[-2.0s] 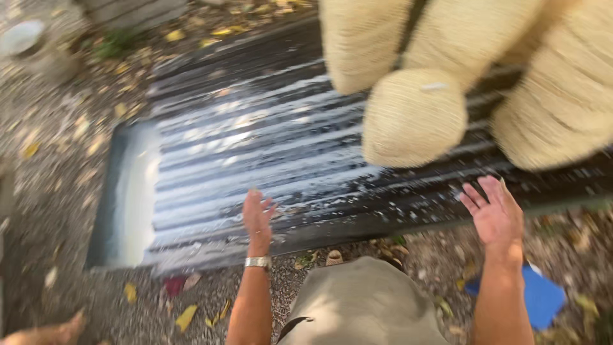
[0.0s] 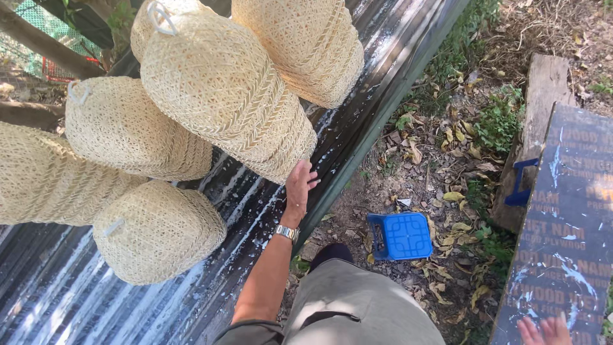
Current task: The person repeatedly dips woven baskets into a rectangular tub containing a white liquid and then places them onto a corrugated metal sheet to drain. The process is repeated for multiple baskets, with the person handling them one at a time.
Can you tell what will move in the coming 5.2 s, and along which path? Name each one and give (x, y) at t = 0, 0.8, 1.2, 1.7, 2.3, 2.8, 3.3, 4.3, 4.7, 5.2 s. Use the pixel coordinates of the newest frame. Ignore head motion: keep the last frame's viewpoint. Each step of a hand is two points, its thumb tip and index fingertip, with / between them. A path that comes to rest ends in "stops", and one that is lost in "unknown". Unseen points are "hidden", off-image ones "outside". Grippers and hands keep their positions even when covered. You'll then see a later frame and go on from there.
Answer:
stack of woven baskets: (305, 46) (305, 46) (307, 52) (306, 54) (343, 28) (387, 8) (316, 3) (349, 29) (348, 24) (348, 23)
left hand: (306, 164)/(308, 160) (313, 110)/(315, 116) (314, 115)/(318, 113) (315, 117)/(317, 109) (339, 81)/(342, 73) (372, 65)/(379, 59) (317, 56)/(331, 43) (336, 93)/(332, 89) (331, 92)/(325, 91) (354, 104)/(332, 103)
right hand: (569, 305)/(557, 308) (385, 23)/(381, 31) (372, 15)/(364, 31) (360, 32)/(351, 46) (433, 1)/(413, 6) outside outside (399, 45)/(388, 50) (403, 56)/(404, 64) (377, 106)/(380, 93)

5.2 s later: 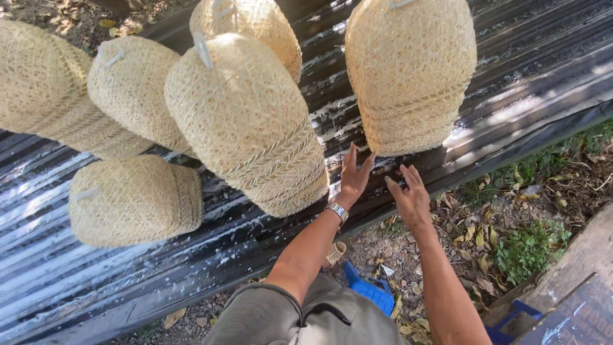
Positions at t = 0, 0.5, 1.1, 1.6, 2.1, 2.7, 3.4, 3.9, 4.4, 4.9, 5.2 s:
tall stack of large woven baskets: (249, 125) (249, 125) (249, 125) (249, 125) (264, 121) (287, 99) (333, 94) stops
stack of woven baskets: (251, 27) (251, 27) (251, 27) (251, 27) (251, 27) (251, 27) (251, 27) (229, 40) (225, 27) (265, 8) (205, 1)
left hand: (373, 159)/(354, 142) (340, 197)/(323, 172) (190, 151)/(191, 133) (206, 156)/(215, 144) (259, 173)/(264, 164) (282, 164)/(278, 149) (271, 150)/(272, 148) (250, 97)/(228, 87) (253, 99)/(239, 91) (276, 75)/(284, 72) (249, 124)/(256, 123)
right hand: (388, 182)/(404, 165) (376, 212)/(391, 189) (282, 117)/(325, 75) (339, 132)/(350, 130) (336, 155)/(337, 149) (420, 142)/(410, 143) (376, 182)/(379, 184) (284, 200)/(295, 179) (263, 108)/(288, 98) (260, 113)/(275, 94) (272, 141)/(281, 131)

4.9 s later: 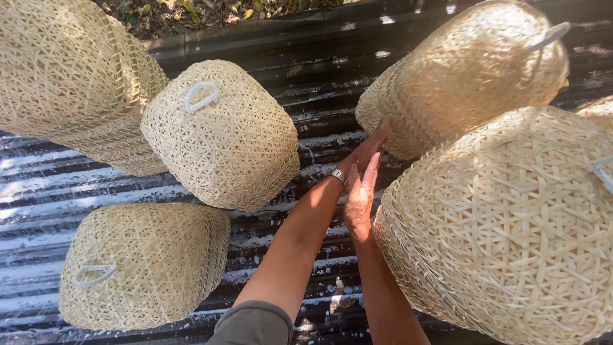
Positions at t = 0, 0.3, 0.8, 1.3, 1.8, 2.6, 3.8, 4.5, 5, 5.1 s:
stack of woven baskets: (460, 81) (423, 96) stops
stack of small woven baskets: (222, 136) (222, 136) (219, 138) (339, 89) (323, 90) stops
short stack of woven baskets: (144, 265) (144, 265) (144, 265) (144, 265) (144, 265) (198, 265) (322, 248) (294, 244) stops
left hand: (375, 120)/(380, 114) (323, 171)/(327, 167) (228, 205)/(212, 193) (299, 150)/(287, 127) (263, 295)/(252, 268) (159, 266)/(181, 238) (276, 229)/(280, 209) (161, 234)/(173, 224) (62, 145)/(83, 127) (55, 130)/(78, 114)
right hand: (349, 175)/(376, 156) (347, 208)/(358, 193) (259, 166)/(301, 101) (363, 122)/(421, 104) (282, 248)/(295, 230) (248, 276)/(263, 240) (383, 264)/(401, 237) (289, 308)/(303, 285) (179, 161)/(227, 135) (172, 142)/(223, 117)

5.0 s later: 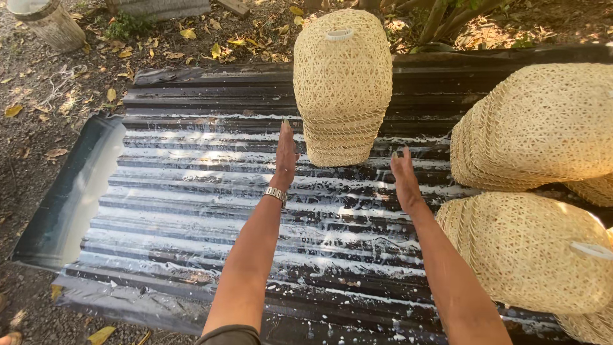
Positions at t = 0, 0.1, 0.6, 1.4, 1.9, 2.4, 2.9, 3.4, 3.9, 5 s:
short stack of woven baskets: (529, 251) (529, 251) (529, 251) (529, 251) (529, 251) (529, 251) (529, 251) (529, 251) (531, 245) (518, 236)
tall stack of woven baskets: (342, 86) (342, 86) (335, 79) (409, 94) (400, 85) stops
left hand: (286, 131)/(284, 119) (283, 119)/(282, 109) (290, 108)/(299, 103) (348, 144)/(350, 132) (298, 259)/(289, 232) (273, 291)/(281, 274) (287, 286)/(279, 269) (298, 286)/(287, 264) (418, 295)/(400, 235) (475, 262)/(437, 215)
right hand: (392, 160)/(407, 147) (387, 143)/(403, 131) (348, 127)/(379, 96) (382, 189)/(412, 184) (366, 276)/(374, 264) (378, 305)/(388, 303) outside outside (583, 242)/(606, 213) (579, 325)/(598, 285)

